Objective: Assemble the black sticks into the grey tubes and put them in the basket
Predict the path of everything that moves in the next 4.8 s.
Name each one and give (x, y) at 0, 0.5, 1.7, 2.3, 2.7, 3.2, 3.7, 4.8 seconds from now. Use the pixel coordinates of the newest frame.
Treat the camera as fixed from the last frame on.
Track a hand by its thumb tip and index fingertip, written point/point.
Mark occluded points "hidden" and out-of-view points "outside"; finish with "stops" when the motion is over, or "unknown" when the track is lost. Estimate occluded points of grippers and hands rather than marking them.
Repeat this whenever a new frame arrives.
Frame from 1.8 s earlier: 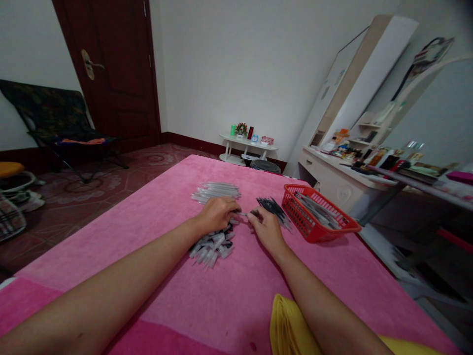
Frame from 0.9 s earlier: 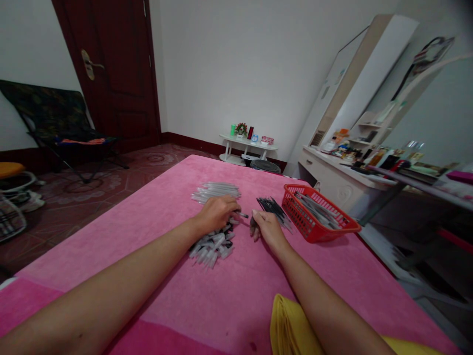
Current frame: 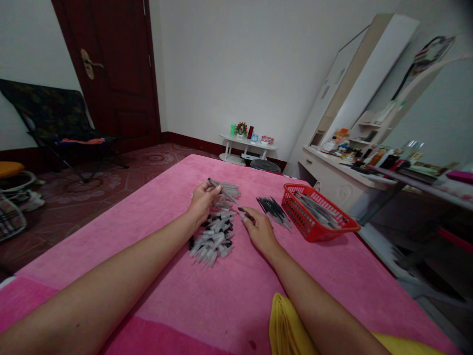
grey pen tube: (222, 193) (225, 195) (237, 202) (239, 202) (241, 199) (320, 199) hidden hidden
thin black stick: hidden hidden hidden hidden hidden (264, 219) (264, 219) (249, 213)
left hand: (224, 188)/(219, 185) (224, 188)/(219, 187) (234, 194)/(224, 191) (238, 195)/(227, 192) (236, 196)/(232, 193) (218, 203)/(219, 202) (218, 204)/(223, 203) (224, 206)/(232, 206)
right hand: (245, 218)/(238, 209) (254, 208)/(256, 210) (253, 215)/(252, 213) (255, 215)/(257, 214) (258, 209)/(261, 215) (330, 203)/(335, 208) (291, 204)/(291, 204) (263, 216)/(259, 216)

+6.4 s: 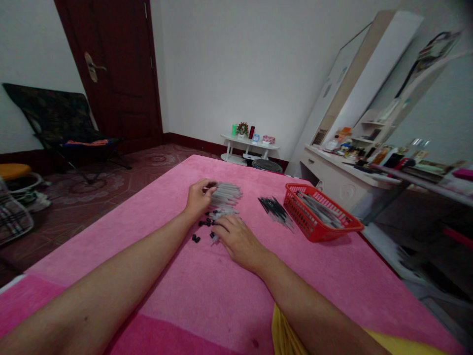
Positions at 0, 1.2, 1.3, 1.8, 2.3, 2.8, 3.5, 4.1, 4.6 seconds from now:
grey pen tube: (210, 188) (229, 202) (230, 203) (234, 207) (237, 210) (240, 207) stops
pile of grey and black pen caps: (223, 227) (236, 228) stops
left hand: (216, 187)/(218, 185) (230, 204)/(235, 202) (231, 205)/(237, 203) (232, 208)/(240, 206) (236, 210)/(242, 209) (237, 208)/(243, 207) (238, 211)/(245, 209) stops
right hand: (219, 238)/(211, 232) (248, 209)/(247, 205) (249, 209)/(248, 207) (246, 212)/(244, 210) (251, 211)/(247, 212) (257, 208)/(255, 207) (255, 212)/(251, 209) stops

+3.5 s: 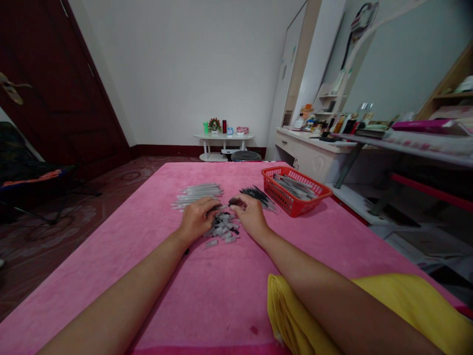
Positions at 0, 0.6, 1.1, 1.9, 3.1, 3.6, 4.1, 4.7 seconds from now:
grey pen tube: (221, 206) (220, 206) (221, 207) (221, 206) (221, 208) (192, 197) (207, 198) (205, 195)
pile of grey and black pen caps: (223, 226) (223, 226) (223, 226) (223, 226) (223, 226) (210, 223) (217, 224) (217, 224)
left hand: (217, 210)/(223, 206) (218, 209)/(222, 206) (219, 210)/(223, 207) (218, 210)/(223, 206) (218, 211)/(225, 207) (198, 198)/(200, 193) (206, 200)/(211, 196) (200, 189)/(193, 191)
right hand: (232, 206)/(228, 204) (232, 206)/(229, 204) (232, 207)/(228, 206) (229, 205)/(230, 212) (228, 205)/(233, 217) (208, 246)/(207, 241) (230, 206)/(227, 204) (233, 201)/(234, 198)

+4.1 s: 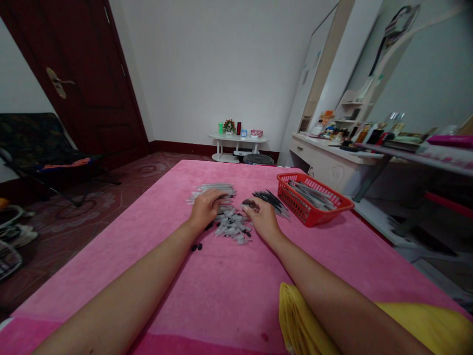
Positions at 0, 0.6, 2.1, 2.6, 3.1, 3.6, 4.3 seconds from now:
grey pen tube: (223, 197) (222, 194) (233, 199) (234, 199) (234, 202) (234, 199) (235, 196)
left hand: (223, 199)/(228, 196) (217, 188)/(210, 189) (222, 191)/(215, 192) (224, 194)/(217, 192) (225, 195)/(218, 192) (223, 193)/(216, 192) (222, 189)/(217, 190)
right hand: (246, 208)/(242, 205) (249, 203)/(250, 200) (251, 204)/(249, 202) (251, 206)/(252, 205) (249, 211)/(253, 209) (250, 204)/(254, 205) (249, 201)/(249, 202)

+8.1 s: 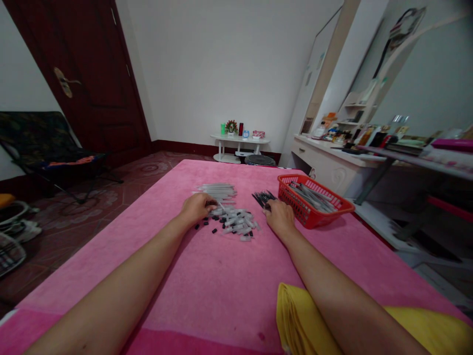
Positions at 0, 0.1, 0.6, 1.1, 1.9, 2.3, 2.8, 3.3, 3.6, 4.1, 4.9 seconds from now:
thin black stick: hidden hidden (256, 202) (255, 204) (245, 201) (244, 202) (238, 203) hidden hidden hidden hidden
left hand: (215, 207)/(218, 205) (215, 208)/(219, 205) (214, 207)/(218, 207) (215, 209)/(218, 208) (214, 200)/(220, 198) (213, 203)/(223, 201) (221, 205)/(230, 203) (217, 201)/(225, 198) stops
right hand: (265, 210)/(268, 207) (266, 210)/(270, 209) (270, 208)/(271, 208) (266, 206)/(264, 203) (261, 206)/(256, 204) (263, 204)/(256, 203) (254, 204)/(246, 205) (301, 176)/(299, 182) (301, 185)/(303, 191) (308, 186)/(312, 196) (309, 197)/(309, 197)

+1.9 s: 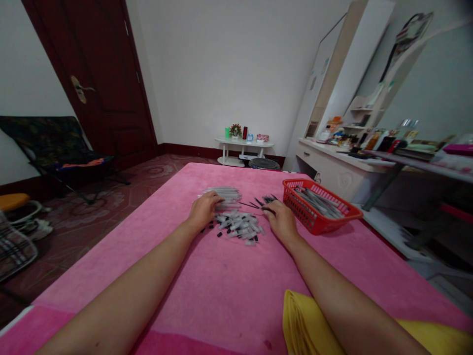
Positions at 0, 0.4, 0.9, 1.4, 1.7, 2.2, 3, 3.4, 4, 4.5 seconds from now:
left hand: (219, 203)/(225, 201) (218, 207)/(228, 205) (226, 209)/(235, 207) (223, 204)/(230, 201) (223, 205)/(230, 202) (224, 205)/(230, 203) (222, 205)/(229, 202) (221, 203)/(228, 200) (222, 205)/(228, 202) (223, 206)/(230, 203)
right hand: (266, 211)/(261, 208) (268, 209)/(261, 208) (259, 209)/(251, 209) (306, 181)/(304, 187) (307, 190)/(308, 196) (313, 191)/(318, 201) (315, 202)/(314, 202) (285, 203)/(281, 202) (260, 237)/(252, 237) (261, 238)/(253, 236)

